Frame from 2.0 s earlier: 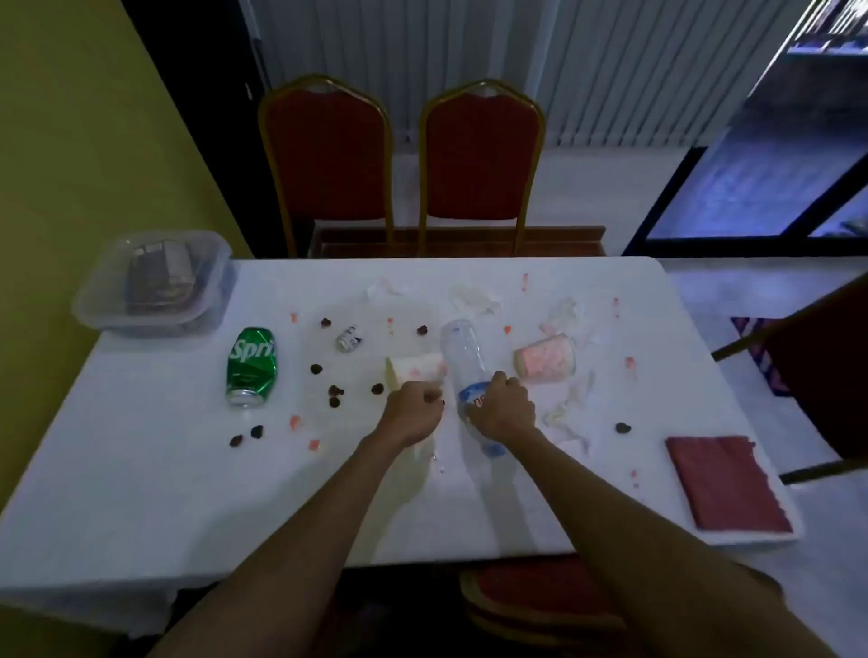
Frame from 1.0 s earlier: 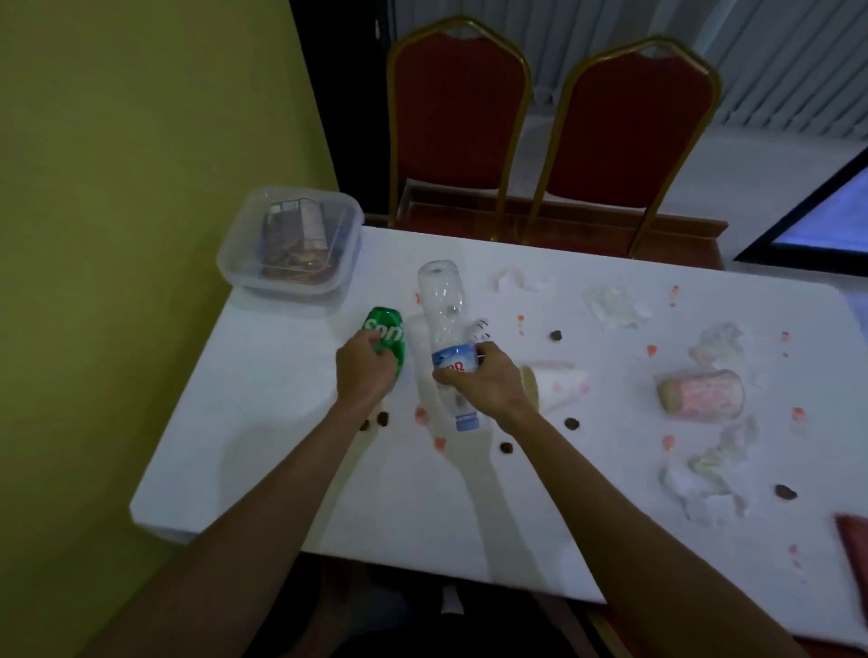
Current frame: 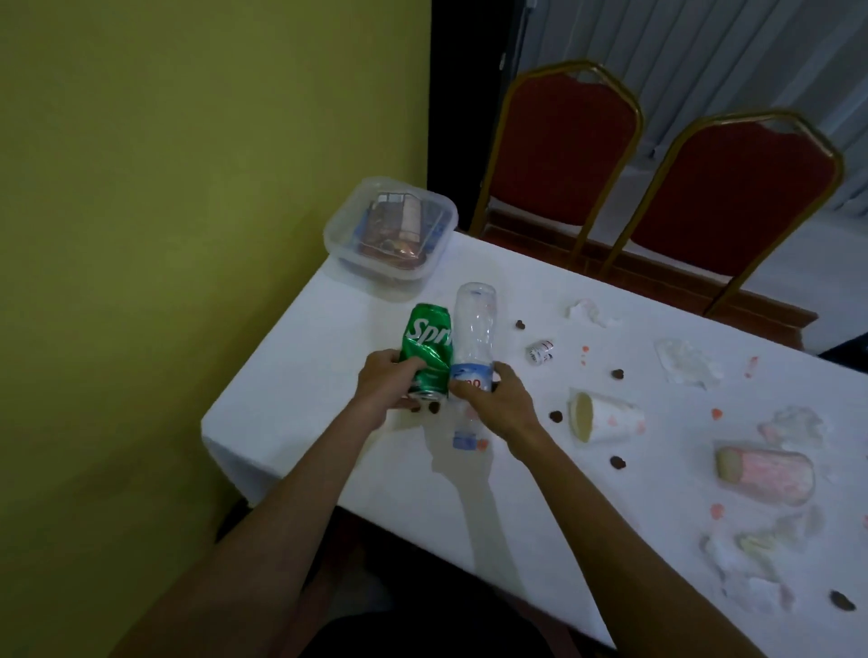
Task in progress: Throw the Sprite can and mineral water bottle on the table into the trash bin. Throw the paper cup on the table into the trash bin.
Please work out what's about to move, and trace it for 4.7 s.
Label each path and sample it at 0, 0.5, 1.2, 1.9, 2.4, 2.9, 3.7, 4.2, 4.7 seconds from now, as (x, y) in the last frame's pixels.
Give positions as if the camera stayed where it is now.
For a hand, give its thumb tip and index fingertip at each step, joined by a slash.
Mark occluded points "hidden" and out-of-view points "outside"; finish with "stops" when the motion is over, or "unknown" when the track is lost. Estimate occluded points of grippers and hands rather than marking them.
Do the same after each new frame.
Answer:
green Sprite can: (427, 350) (236, 490) (216, 583) (275, 524) stops
clear plastic water bottle: (472, 361) (279, 470) (243, 558) (296, 559) stops
left hand: (424, 364)/(421, 366) (226, 529)/(217, 531) (174, 621)/(177, 627) (248, 570)/(241, 581) (202, 576)/(204, 567) (200, 569)/(214, 546) (457, 499)/(463, 481) (598, 457)/(599, 447) (618, 425)/(588, 385)
right hand: (453, 381)/(477, 370) (249, 522)/(271, 478) (195, 601)/(231, 561) (263, 552)/(283, 536) (219, 555)/(221, 566) (239, 563)/(247, 586) (485, 513)/(483, 513) (627, 466)/(619, 465) (726, 463)/(716, 459)

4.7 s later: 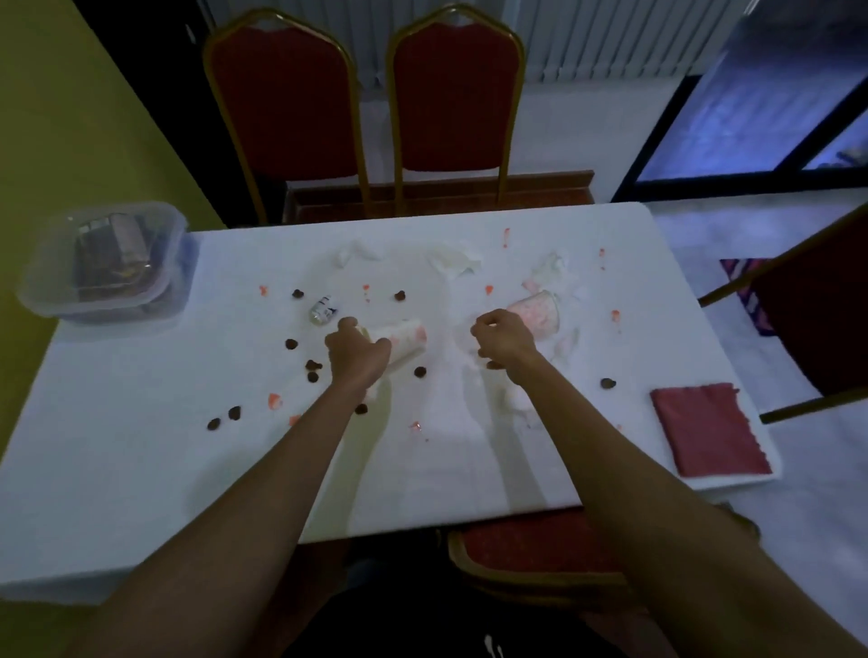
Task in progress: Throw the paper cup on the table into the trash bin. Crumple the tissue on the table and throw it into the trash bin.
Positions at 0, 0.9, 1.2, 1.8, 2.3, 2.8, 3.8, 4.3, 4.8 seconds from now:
white paper cup: (396, 341) (400, 314) (401, 319) (282, 411) (58, 617) outside outside hidden hidden
pink-stained paper cup: (533, 316) (515, 301) (456, 323) (328, 381) (152, 530) (126, 651) (214, 583) stops
left hand: (384, 342)/(354, 319) (412, 330)/(389, 315) (412, 313)/(398, 329) (277, 404)/(281, 419) (46, 619)/(67, 616) outside outside outside (83, 608)/(85, 610)
right hand: (478, 329)/(477, 328) (491, 311)/(539, 295) (440, 329)/(475, 330) (319, 411)/(336, 406) (90, 612)/(130, 588) outside (173, 653)/(181, 647) outside (148, 581)/(168, 551)

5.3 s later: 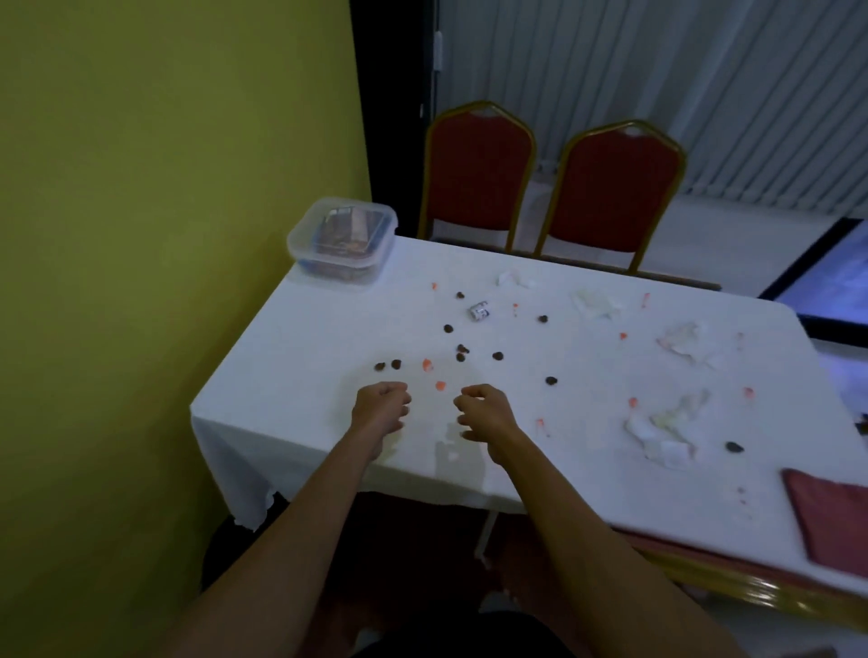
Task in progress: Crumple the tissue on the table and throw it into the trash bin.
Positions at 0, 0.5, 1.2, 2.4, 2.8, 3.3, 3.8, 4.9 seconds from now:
large white tissue: (666, 429) (666, 429) (647, 427) (639, 417) (637, 424) (653, 419) (644, 403) (576, 351)
left hand: (404, 394)/(408, 387) (533, 377)/(537, 374) (615, 416)/(624, 415) (654, 416)/(655, 415) (664, 412)/(652, 403) (668, 413)/(659, 415) (689, 382)/(672, 386) (597, 329)/(598, 327)
right hand: (459, 400)/(463, 392) (626, 383)/(619, 384) (664, 450)/(678, 435) (656, 408)/(668, 408) (651, 421)/(666, 415) (676, 419)/(682, 410) (662, 402)/(668, 401) (616, 294)/(615, 288)

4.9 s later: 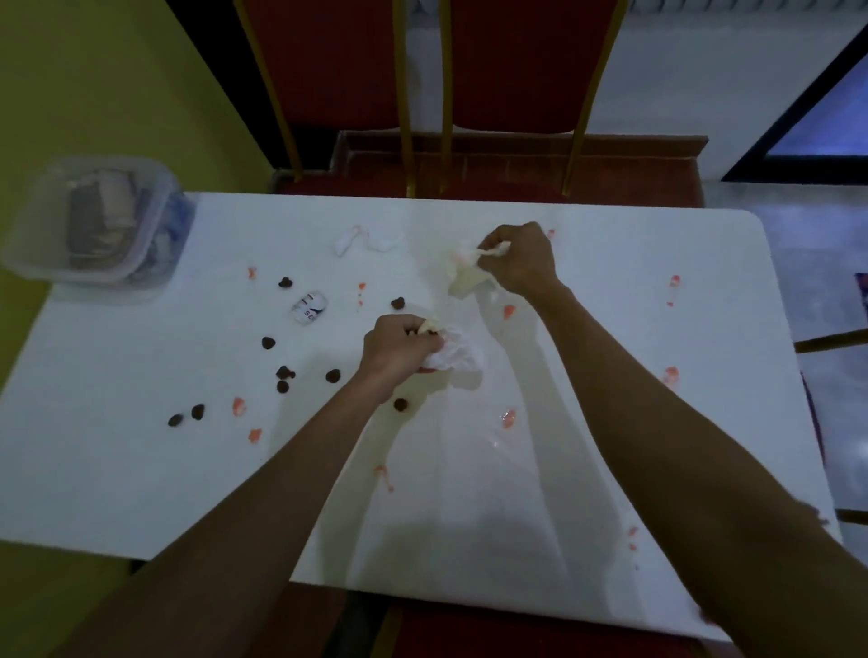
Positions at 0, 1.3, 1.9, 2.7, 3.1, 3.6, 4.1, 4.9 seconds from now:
large white tissue: (439, 346) (326, 261) (291, 311) (137, 456) (127, 501) (169, 418) (143, 381) outside
yellowish crumpled tissue: (469, 269) (362, 243) hidden hidden hidden hidden hidden hidden
small twisted tissue strip: (364, 241) (320, 224) hidden hidden hidden hidden hidden hidden
crumpled silver wrapper: (309, 307) (309, 307) (309, 307) (309, 307) (309, 307) (311, 300) (336, 314) (74, 488)
left hand: (440, 339)/(439, 337) (320, 235)/(319, 241) (288, 309)/(298, 311) (137, 459)/(153, 438) (151, 487)/(142, 468) (173, 416)/(153, 401) (136, 379)/(128, 359) outside
right hand: (482, 261)/(482, 251) (349, 246)/(358, 221) (291, 318)/(290, 318) (109, 506)/(161, 477) (118, 521)/(136, 497) (236, 339)/(269, 298) (296, 322)/(304, 326) outside

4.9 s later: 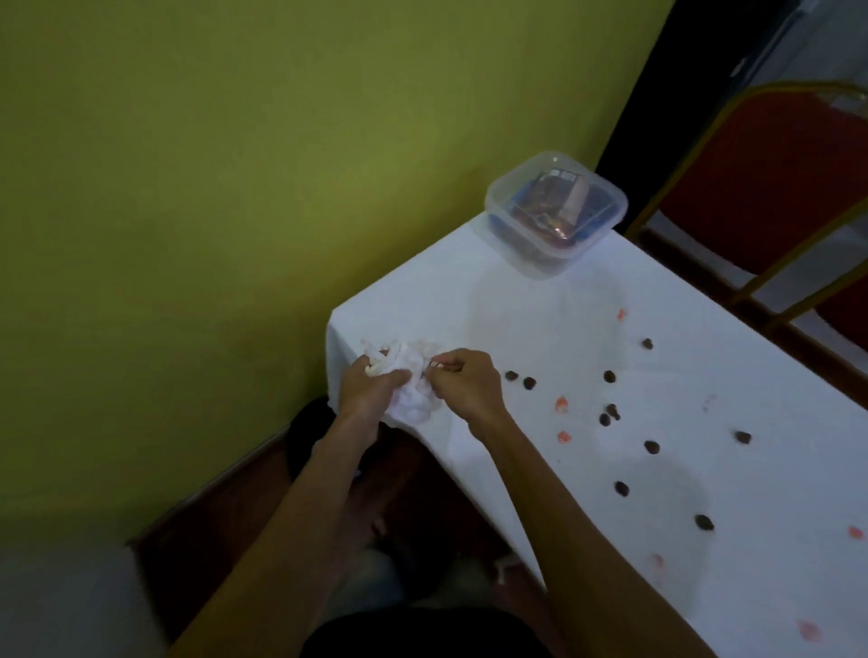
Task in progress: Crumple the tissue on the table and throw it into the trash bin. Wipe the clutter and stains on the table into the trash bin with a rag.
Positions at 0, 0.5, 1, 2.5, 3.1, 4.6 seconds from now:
large white tissue: (406, 377) (280, 423) (301, 439) (337, 450) stops
crumpled silver wrapper: (434, 368) (311, 409) (327, 426) hidden hidden hidden
left hand: (409, 372)/(395, 361) (261, 414)/(257, 406) (288, 427)/(283, 422) (305, 400)/(322, 372) (445, 466)/(477, 442) outside
right hand: (432, 375)/(426, 370) (288, 411)/(291, 426) (308, 424)/(309, 434) (329, 394)/(338, 381) (479, 480)/(493, 461) outside

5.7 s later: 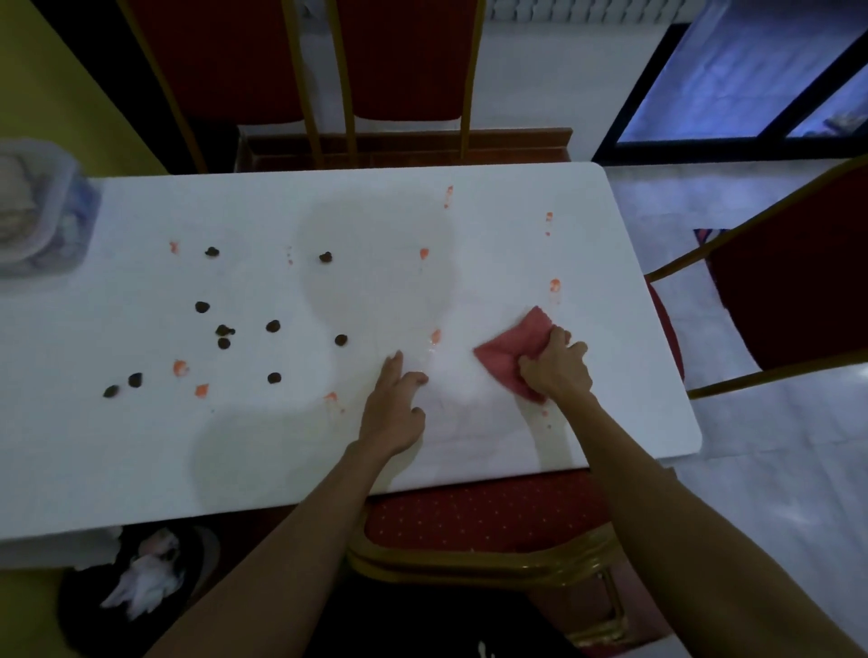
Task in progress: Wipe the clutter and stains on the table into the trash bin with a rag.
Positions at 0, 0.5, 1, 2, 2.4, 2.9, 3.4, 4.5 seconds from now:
red rag: (519, 354) (439, 334) (437, 347) (256, 335) (231, 358) (320, 248) (259, 291) (108, 401)
dark brown food bit: hidden hidden (443, 346) (329, 379) (304, 420) stops
dark brown food bit: (340, 339) (340, 339) (340, 339) (295, 349) (286, 352) (275, 356) stops
dark brown food bit: (274, 377) (274, 377) (274, 377) (271, 378) (254, 387) (254, 387) (254, 387) (183, 411)
dark brown food bit: (273, 326) (273, 326) (273, 326) (282, 327) (271, 338) (258, 350) stops
dark brown food bit: (325, 256) (325, 256) (325, 256) (325, 256) (325, 256) (325, 256) (275, 313) hidden
left hand: (411, 407)/(424, 376) (406, 399)/(414, 377) (403, 394)/(411, 374) (188, 437)/(144, 426) (182, 427)/(134, 430) (180, 428)/(128, 432) (181, 427)/(131, 431) (90, 448)/(44, 430)
right hand: (522, 362)/(553, 343) (464, 326)/(457, 326) (442, 356)/(467, 333) (295, 337)/(301, 314) (265, 368)/(279, 337) (341, 261)/(369, 235) (296, 315)/(300, 279) (164, 417)/(192, 374)

